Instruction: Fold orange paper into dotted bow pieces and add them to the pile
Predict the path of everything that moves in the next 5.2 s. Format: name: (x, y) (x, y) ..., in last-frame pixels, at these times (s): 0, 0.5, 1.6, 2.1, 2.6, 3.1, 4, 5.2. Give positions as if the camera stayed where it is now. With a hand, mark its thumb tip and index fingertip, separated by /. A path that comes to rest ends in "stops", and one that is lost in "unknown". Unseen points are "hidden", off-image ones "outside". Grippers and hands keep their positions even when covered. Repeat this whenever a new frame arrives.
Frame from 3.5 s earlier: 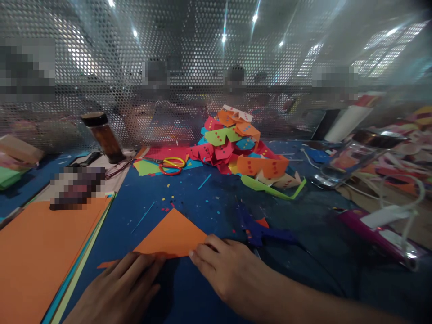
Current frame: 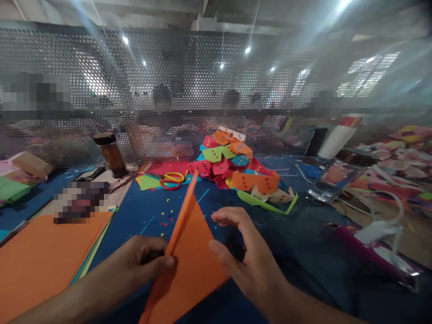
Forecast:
folded orange paper: (189, 261) (194, 275) (172, 280) (171, 274) (174, 268) (171, 271) stops
left hand: (179, 256)/(161, 280) (183, 257)/(170, 276) (160, 257)/(166, 263) (158, 259)/(170, 271) (154, 283)/(174, 275) (157, 295)/(171, 283) outside/(175, 285) outside/(170, 293)
right hand: (214, 239)/(214, 219) (202, 235)/(210, 251) (184, 301)/(187, 292) (180, 290)/(184, 286) (184, 280)/(192, 282) (184, 290)/(177, 286) (185, 289)/(178, 285) (187, 304)/(178, 294)

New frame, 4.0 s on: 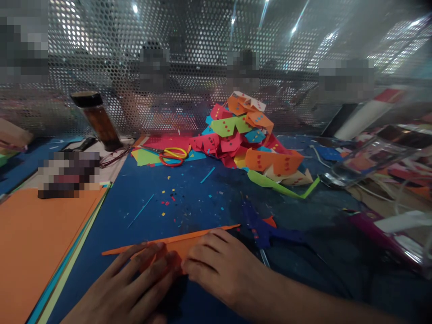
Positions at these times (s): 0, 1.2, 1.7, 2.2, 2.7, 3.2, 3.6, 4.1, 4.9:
left hand: (169, 312)/(180, 269) (168, 310)/(175, 276) (153, 312)/(174, 279) (147, 309)/(168, 282) (140, 304)/(165, 285) (136, 304)/(164, 285) (142, 307)/(166, 283) (148, 302)/(169, 281) (165, 241)/(160, 245)
right hand: (192, 275)/(183, 269) (195, 291)/(184, 279) (198, 299)/(191, 281) (206, 297)/(199, 281) (208, 300)/(198, 287) (211, 299)/(203, 289) (200, 266)/(199, 261) (190, 240)/(195, 238) (205, 207)/(202, 201)

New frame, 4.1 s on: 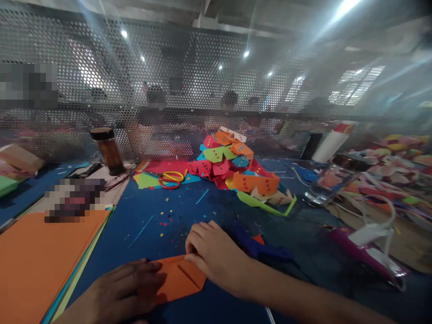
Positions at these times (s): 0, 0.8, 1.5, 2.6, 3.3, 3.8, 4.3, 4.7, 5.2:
folded orange paper: (174, 278) (167, 266) (155, 249) (163, 245) (167, 247) (166, 245) (156, 234) (148, 225) (142, 219)
red and yellow scissors: (165, 178) (165, 178) (165, 178) (201, 222) (201, 221) (201, 221) (202, 218) (208, 234) (210, 246)
left hand: (146, 318)/(166, 297) (163, 258)/(158, 264) (159, 242)/(148, 245) (161, 236)/(151, 243) (161, 240)/(160, 239) (162, 240)/(154, 245) unknown
right hand: (186, 258)/(189, 256) (197, 222)/(195, 218) (169, 181)/(170, 175) (179, 246)/(194, 236) (184, 241)/(196, 231) (183, 243)/(197, 231) (185, 235)/(195, 231) (204, 255)/(213, 257) (210, 268)/(222, 267)

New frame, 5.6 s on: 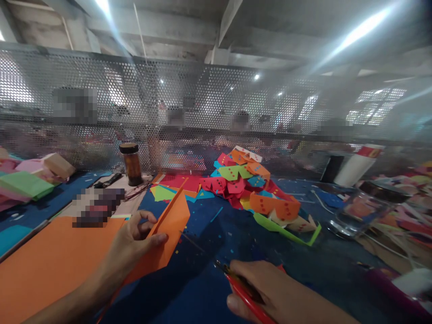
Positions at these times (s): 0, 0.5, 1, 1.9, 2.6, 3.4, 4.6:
folded orange paper: (163, 236) (165, 240) (171, 248) (172, 248) (171, 247) (172, 247) (164, 243)
red and yellow scissors: (228, 274) (225, 274) (222, 278) (221, 281) (221, 282) (220, 281) (237, 284)
left hand: (167, 232)/(152, 223) (170, 235)/(154, 226) (175, 244)/(160, 231) (174, 244)/(159, 231) (174, 244)/(158, 232) (174, 245)/(159, 233) (172, 241)/(160, 225)
right hand: (230, 302)/(241, 302) (229, 303)/(241, 303) (229, 314)/(240, 309) (228, 312)/(241, 312) (228, 311)/(241, 312) (227, 307)/(243, 310) (245, 303)/(250, 304)

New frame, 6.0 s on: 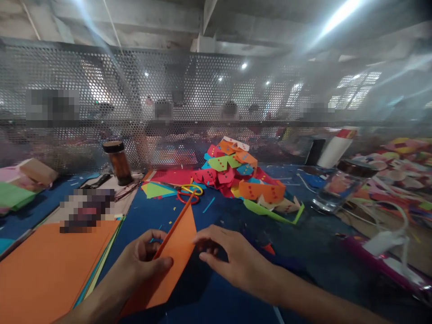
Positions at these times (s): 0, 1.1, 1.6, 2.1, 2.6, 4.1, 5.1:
folded orange paper: (169, 258) (176, 271) (175, 269) (174, 274) (175, 275) (180, 305) (181, 294)
left hand: (176, 254)/(168, 241) (182, 269)/(174, 258) (180, 268)/(173, 259) (181, 273)/(176, 262) (182, 273)/(180, 265) (181, 284)/(180, 281) (169, 271)/(180, 278)
right hand: (204, 255)/(193, 244) (199, 268)/(195, 268) (198, 269)/(193, 266) (198, 272)/(191, 274) (197, 274)/(193, 278) (194, 274)/(196, 277) (195, 266)/(196, 271)

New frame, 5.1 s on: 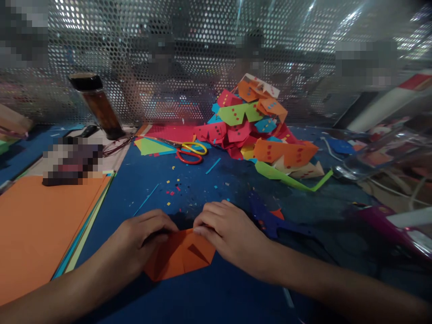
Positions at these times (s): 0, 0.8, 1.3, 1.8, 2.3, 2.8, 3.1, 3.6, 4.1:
folded orange paper: (180, 253) (184, 250) (185, 247) (185, 246) (185, 246) (184, 246) (182, 246) stops
left hand: (167, 232)/(179, 239) (179, 257)/(186, 267) (176, 261)/(192, 258) (173, 267)/(190, 259) (176, 269)/(189, 259) (175, 270)/(188, 262) (174, 266)/(189, 259) (170, 261)/(186, 255) (173, 266)/(187, 260)
right hand: (196, 227)/(197, 232) (195, 227)/(196, 230) (196, 223)/(194, 228) (196, 223)/(195, 226) (198, 222)/(195, 225) (202, 222)/(194, 225) (194, 248)/(191, 244) (191, 262)/(196, 257) (197, 254)/(202, 256)

